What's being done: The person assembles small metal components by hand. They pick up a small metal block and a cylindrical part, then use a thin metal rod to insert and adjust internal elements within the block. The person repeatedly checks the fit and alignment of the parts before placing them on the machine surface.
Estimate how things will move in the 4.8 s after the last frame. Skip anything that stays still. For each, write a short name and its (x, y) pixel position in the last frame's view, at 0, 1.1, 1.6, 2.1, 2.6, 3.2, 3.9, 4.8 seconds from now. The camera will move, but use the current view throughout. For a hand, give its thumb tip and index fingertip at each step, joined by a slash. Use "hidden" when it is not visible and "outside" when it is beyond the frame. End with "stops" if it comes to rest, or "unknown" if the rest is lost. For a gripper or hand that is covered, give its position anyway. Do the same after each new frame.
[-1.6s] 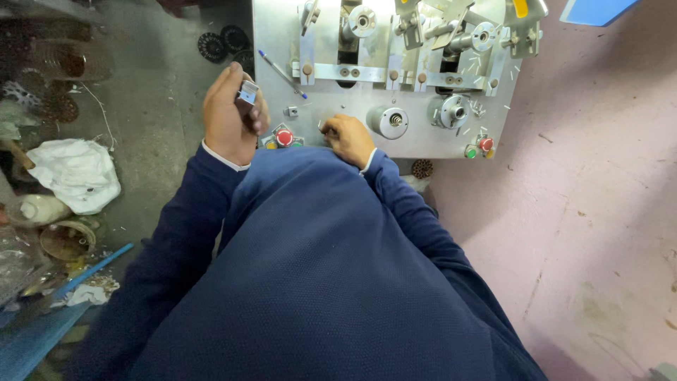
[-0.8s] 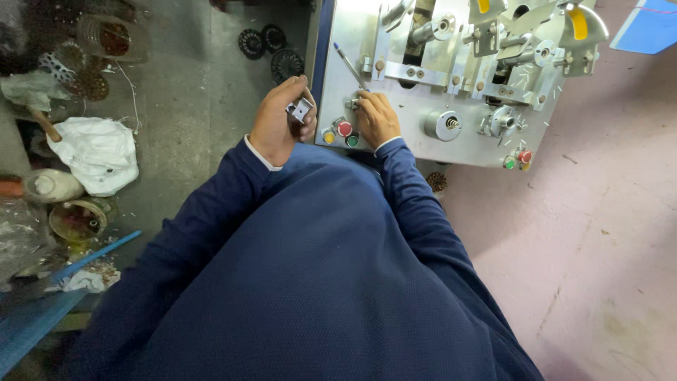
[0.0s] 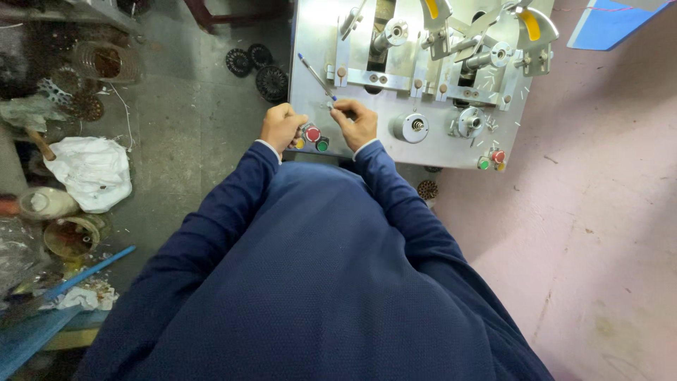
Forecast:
small slotted metal block: (299, 129) hidden hidden hidden hidden hidden (381, 81) (388, 81)
small square metal insert: (332, 107) (403, 82) (397, 83) (387, 86) (388, 89) (388, 89) (406, 76) (403, 81)
left hand: (306, 116)/(294, 124) (327, 111)/(328, 107) (324, 112)/(321, 103) (368, 98)/(365, 93) (379, 95)/(376, 93) (380, 91)/(370, 94) (391, 94)/(389, 68) (391, 91)/(399, 69)
right hand: (335, 112)/(337, 107) (414, 92)/(407, 90) (408, 90)/(401, 89) (397, 94)/(393, 93) (397, 94)/(392, 91) (394, 96)/(390, 91) (407, 90)/(411, 85) (402, 95)/(407, 91)

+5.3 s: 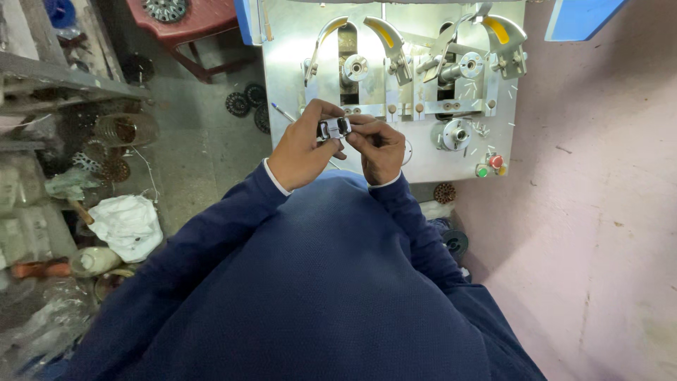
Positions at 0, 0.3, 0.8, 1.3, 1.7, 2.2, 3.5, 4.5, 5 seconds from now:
small slotted metal block: (329, 129) (327, 126) (324, 124) (327, 125) (328, 130) (331, 136) (331, 147) stops
small square metal insert: (344, 126) (339, 125) (337, 125) (342, 125) (337, 129) (338, 135) (336, 144) stops
left hand: (335, 140)/(338, 115) (334, 141)/(338, 113) (331, 137)/(336, 110) (338, 125)/(338, 117) (330, 118)/(334, 119) (328, 118)/(336, 122) (329, 133)/(335, 136) (332, 126)/(338, 129) (330, 127)/(334, 131)
right hand: (351, 137)/(355, 131) (346, 137)/(349, 128) (344, 141)/(347, 129) (347, 139)/(351, 130) (342, 142)/(346, 131) (346, 144)/(347, 133) (343, 155)/(335, 147) (355, 146)/(363, 133) (324, 169)/(324, 159)

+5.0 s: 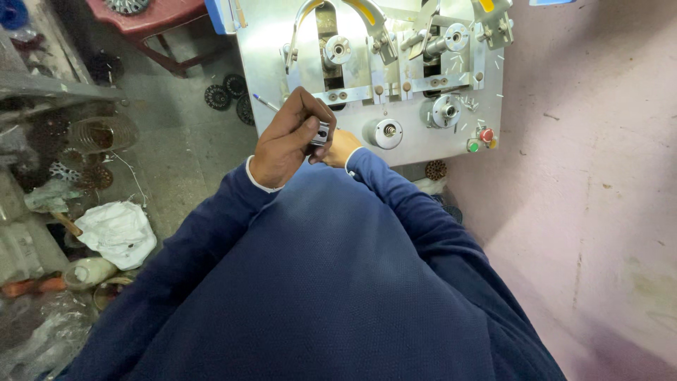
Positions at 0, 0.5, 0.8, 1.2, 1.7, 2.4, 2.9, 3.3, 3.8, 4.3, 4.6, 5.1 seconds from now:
small slotted metal block: (318, 134) (311, 127) (298, 122) (300, 123) (304, 123) (316, 127) (317, 138) (319, 139) (324, 141) (322, 143) (324, 144) (321, 139)
small square metal insert: (323, 132) (315, 126) (302, 120) (304, 121) (307, 122) hidden hidden hidden hidden hidden hidden hidden
thin L-shaped hex key: (328, 156) (328, 156) (309, 158) (306, 151) (295, 122) (300, 131) (293, 138) (309, 139) (316, 147) (315, 155) (322, 160) (314, 157)
left hand: (314, 116)/(319, 120) (304, 110)/(312, 113) (293, 105)/(302, 106) (293, 105)/(301, 108) (298, 104)/(307, 107) (309, 113)/(316, 116) (312, 118)/(322, 122) (314, 116)/(323, 123) (320, 123)/(328, 126) (319, 121)/(326, 127) (323, 125)/(331, 130) (318, 119)/(325, 127)
right hand: (313, 158)/(312, 148) (324, 132)/(330, 127) (318, 156)/(319, 149) (319, 141)/(316, 133) (350, 124)/(346, 113) (336, 131)/(334, 127) (334, 139)/(324, 130) (341, 137)/(336, 137) (334, 151)/(339, 140) (330, 152)/(336, 145) (328, 157)/(340, 147) (332, 148)/(328, 144)

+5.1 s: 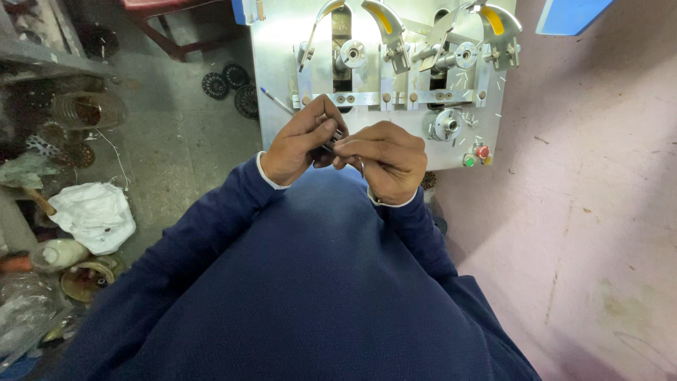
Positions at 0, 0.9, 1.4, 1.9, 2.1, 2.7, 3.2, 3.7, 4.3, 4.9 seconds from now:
small slotted metal block: (332, 139) (302, 112) (308, 112) (314, 114) (315, 113) (312, 113) (311, 113) (310, 117) (333, 124) (336, 129)
small square metal insert: hidden (307, 117) (312, 118) (319, 120) (319, 119) (315, 119) (315, 119) (317, 119) (340, 126) (340, 130)
thin L-shaped hex key: (357, 158) (323, 127) (323, 125) hidden hidden hidden hidden (358, 98) (354, 124) (354, 129)
left hand: (332, 118)/(337, 127) (295, 81)/(306, 103) (293, 76)/(310, 98) (293, 77)/(315, 96) (293, 79)/(315, 99) (301, 82)/(312, 98) (303, 82)/(311, 99) (290, 77)/(305, 96) (323, 94)/(342, 101) (324, 108)/(344, 94)
right hand: (346, 149)/(343, 145) (328, 133)/(330, 123) (322, 131)/(326, 123) (324, 134)/(325, 129) (326, 137)/(323, 128) (327, 131)/(325, 121) (327, 130)/(323, 121) (361, 115)/(361, 95) (329, 139)/(346, 106) (330, 145)/(346, 108)

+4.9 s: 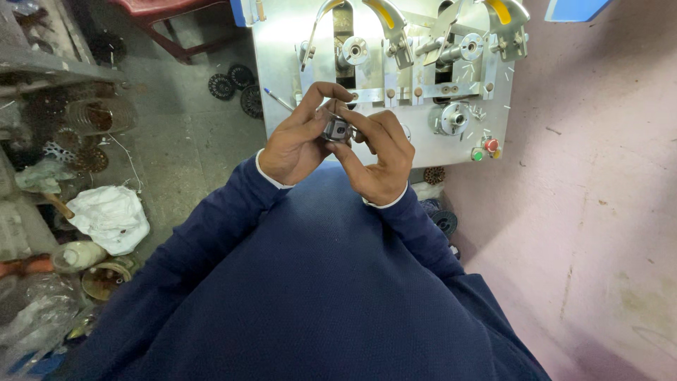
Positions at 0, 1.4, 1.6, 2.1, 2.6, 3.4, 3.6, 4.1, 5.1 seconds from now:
small slotted metal block: (336, 129) (328, 129) (328, 130) (329, 113) (325, 114) (333, 122) (339, 124) (325, 119) (292, 135)
small square metal insert: (341, 130) (334, 130) (333, 131) (334, 113) (338, 116) (342, 121) (349, 123) (332, 117) hidden
thin L-shaped hex key: (354, 129) (339, 117) (336, 118) (346, 122) (352, 124) (357, 125) (363, 122) (343, 123) (341, 139)
left hand: (324, 109)/(344, 94) (313, 107)/(338, 92) (316, 105)/(338, 93) (317, 97)/(323, 97) (331, 122)/(342, 106) (356, 130)/(343, 103) (362, 140)/(353, 107) (336, 135)/(331, 101) (297, 116)/(293, 125)
right hand: (331, 146)/(345, 108) (358, 137)/(346, 121) (363, 137)/(344, 121) (346, 135)/(353, 102) (354, 137)/(357, 126) (357, 130)/(358, 117) (366, 127)/(363, 116) (352, 123)/(335, 115) (339, 134)/(347, 130)

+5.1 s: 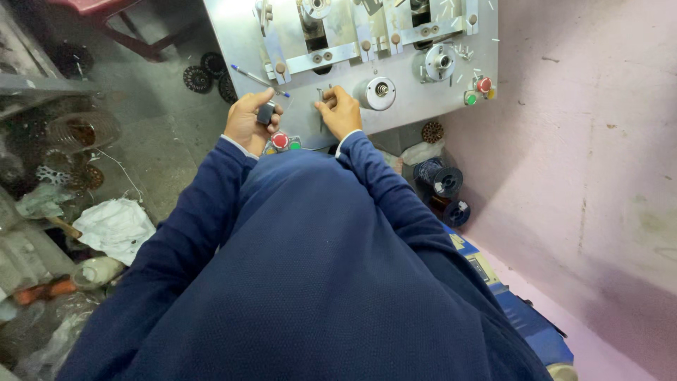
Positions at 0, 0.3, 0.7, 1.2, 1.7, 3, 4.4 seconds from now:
small slotted metal block: (266, 112) (271, 106) (300, 103) (330, 114) (319, 113) (306, 103) (289, 97)
flanged cylindrical metal hub: (438, 62) (438, 62) (438, 62) (431, 57) (441, 56) (341, 100) (341, 113)
left hand: (266, 90)/(264, 101) (260, 81)/(275, 102) (284, 86)/(304, 96) (321, 99)/(330, 109) (310, 103)/(325, 107) (304, 94)/(314, 90) (292, 110)/(300, 63)
right hand: (319, 104)/(326, 99) (368, 90)/(369, 88) (426, 74)/(446, 60) (421, 73)/(434, 53) (428, 64)/(447, 51) (331, 131)/(350, 90) (311, 159)/(348, 118)

